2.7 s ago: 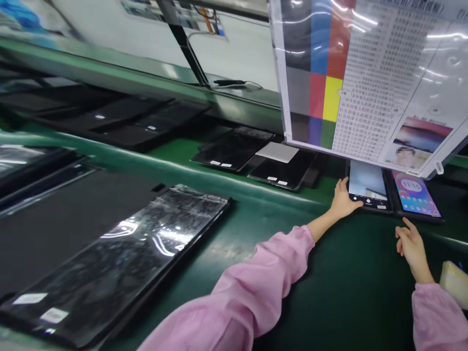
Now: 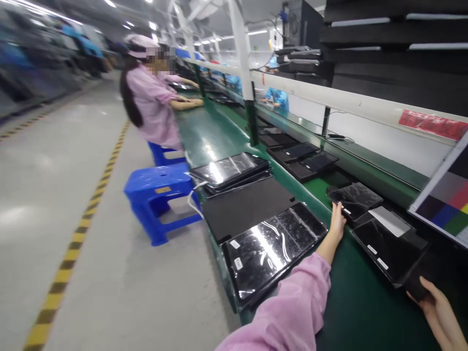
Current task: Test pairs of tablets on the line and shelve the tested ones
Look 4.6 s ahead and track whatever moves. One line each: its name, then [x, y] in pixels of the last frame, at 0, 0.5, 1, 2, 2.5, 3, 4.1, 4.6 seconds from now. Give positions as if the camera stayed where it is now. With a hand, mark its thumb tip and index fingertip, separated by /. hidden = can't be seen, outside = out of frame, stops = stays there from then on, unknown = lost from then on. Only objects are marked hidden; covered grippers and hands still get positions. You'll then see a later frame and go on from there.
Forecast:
flat black foam tray: [366, 226] [403, 327] outside stops
large film-covered tablet: [355, 199] [369, 265] [346, 326] stops
large film-covered tablet: [390, 245] outside outside stops
white paper slip: [389, 220] [443, 317] outside outside outside hidden hidden hidden
left hand: [347, 200]/[345, 198] [351, 277]/[352, 278] outside [394, 290]/[398, 271] [327, 293]/[330, 263] [334, 277]/[334, 259] [328, 298]/[325, 265] outside/[329, 291]

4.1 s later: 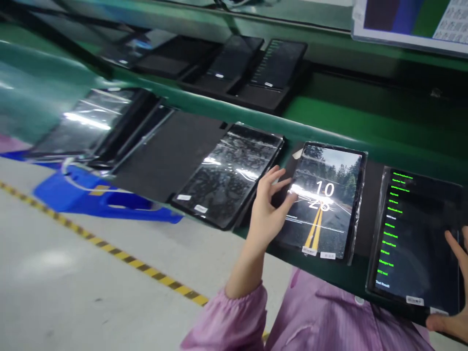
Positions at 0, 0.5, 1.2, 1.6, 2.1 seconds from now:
left hand: [295, 194]/[284, 171] [301, 232]/[293, 188] [309, 199]/[288, 171] [295, 185]/[288, 170] [293, 172]/[292, 162]

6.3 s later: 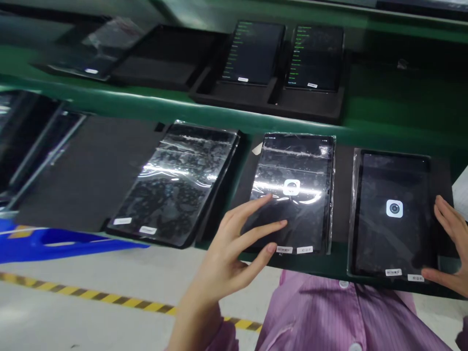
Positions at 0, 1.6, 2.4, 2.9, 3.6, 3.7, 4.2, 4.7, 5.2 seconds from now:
flat black foam tray: [343, 203] [343, 203] [343, 208] [330, 215] [407, 104] [419, 104] outside outside outside
large film-covered tablet: [292, 194] [292, 194] [293, 197] [273, 207] [371, 92] [383, 93] outside outside outside
large film-covered tablet: [393, 214] [393, 214] [395, 221] [388, 223] [450, 112] [467, 114] outside outside outside
black two-slot foam tray: [278, 78] [278, 78] [278, 78] [278, 78] [278, 78] [278, 78] [278, 78] [353, 88] [372, 85]
small black tablet: [253, 54] [253, 54] [253, 54] [253, 54] [253, 54] [253, 54] [253, 54] [343, 55] [340, 52]
small black tablet: [316, 59] [316, 59] [316, 59] [316, 59] [316, 59] [316, 59] [316, 59] [414, 73] [418, 69]
left hand: [269, 237]/[286, 225] [255, 204]/[238, 175] [244, 202]/[231, 190] [230, 194]/[233, 197] [313, 72]/[319, 81] [342, 55]/[340, 65] outside/[461, 84] [393, 106]/[379, 105] [357, 101]/[351, 93]

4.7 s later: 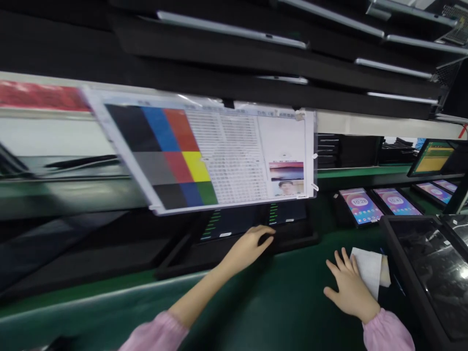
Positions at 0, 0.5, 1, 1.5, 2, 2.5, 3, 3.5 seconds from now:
black two-slot foam tray: [241, 239] [266, 226] [245, 338] outside stops
small black tablet: [228, 224] [238, 216] [182, 310] outside stops
small black tablet: [287, 214] [297, 206] [288, 265] [273, 327] stops
left hand: [282, 236]/[278, 235] [254, 242]/[251, 236] outside outside outside/[113, 331] outside outside outside
right hand: [326, 288]/[326, 260] [332, 270]/[334, 252] [350, 255]/[356, 236] [303, 315]/[310, 259] [308, 294]/[325, 252] outside/[333, 273] outside/[331, 273] outside/[330, 273]

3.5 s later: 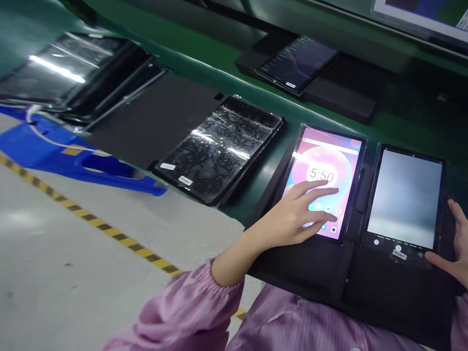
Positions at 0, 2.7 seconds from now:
left hand: [323, 216]/[333, 221] [332, 235]/[352, 243]
right hand: [424, 249]/[454, 203] outside

